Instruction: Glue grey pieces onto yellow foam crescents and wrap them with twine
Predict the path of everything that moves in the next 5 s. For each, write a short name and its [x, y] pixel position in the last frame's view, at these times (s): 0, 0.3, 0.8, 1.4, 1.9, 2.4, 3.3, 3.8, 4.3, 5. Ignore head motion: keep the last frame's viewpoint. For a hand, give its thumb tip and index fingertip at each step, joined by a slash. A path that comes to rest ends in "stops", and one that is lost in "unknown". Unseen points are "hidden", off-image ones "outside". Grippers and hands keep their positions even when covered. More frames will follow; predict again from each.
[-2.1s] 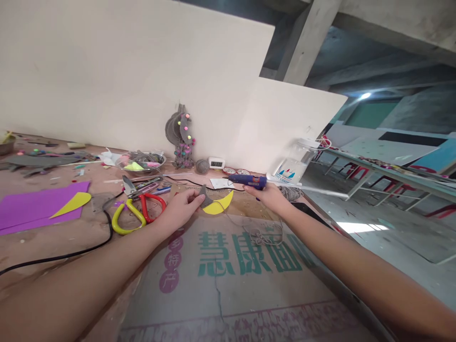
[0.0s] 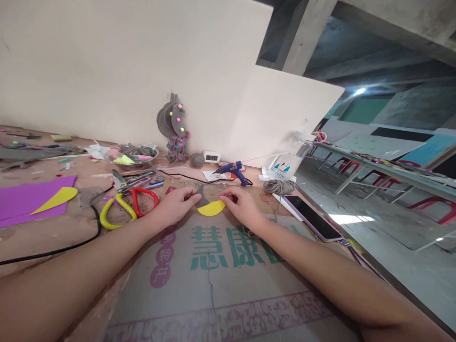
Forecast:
loose length of grey twine: [248, 230] [248, 231] [250, 231] [249, 227] [249, 229] [248, 232] [250, 234] [250, 234] [251, 229] [258, 231]
left hand: [202, 195]/[191, 204] [203, 197]/[192, 207] [203, 200]/[193, 209] [202, 198]/[194, 208] [202, 192]/[194, 201] [202, 194]/[202, 185] [203, 195]/[197, 203] stops
right hand: [222, 197]/[220, 198] [222, 196]/[220, 196] [223, 194]/[222, 196] [234, 182]/[228, 183] [227, 190]/[230, 194] [223, 201]/[221, 202] [214, 205]/[214, 209] [213, 207]/[215, 214] [236, 185]/[236, 181] [244, 179]/[243, 169]

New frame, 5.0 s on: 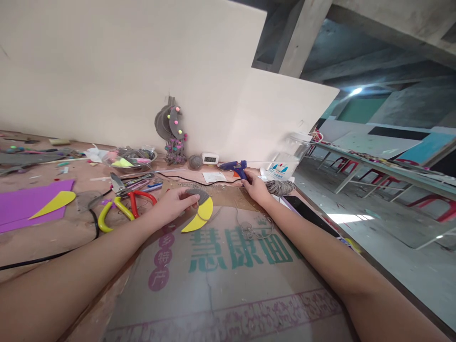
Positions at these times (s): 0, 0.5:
blue hot glue gun: [236, 167] [254, 177]
right hand: [243, 180]/[241, 171] [244, 181]/[243, 180]

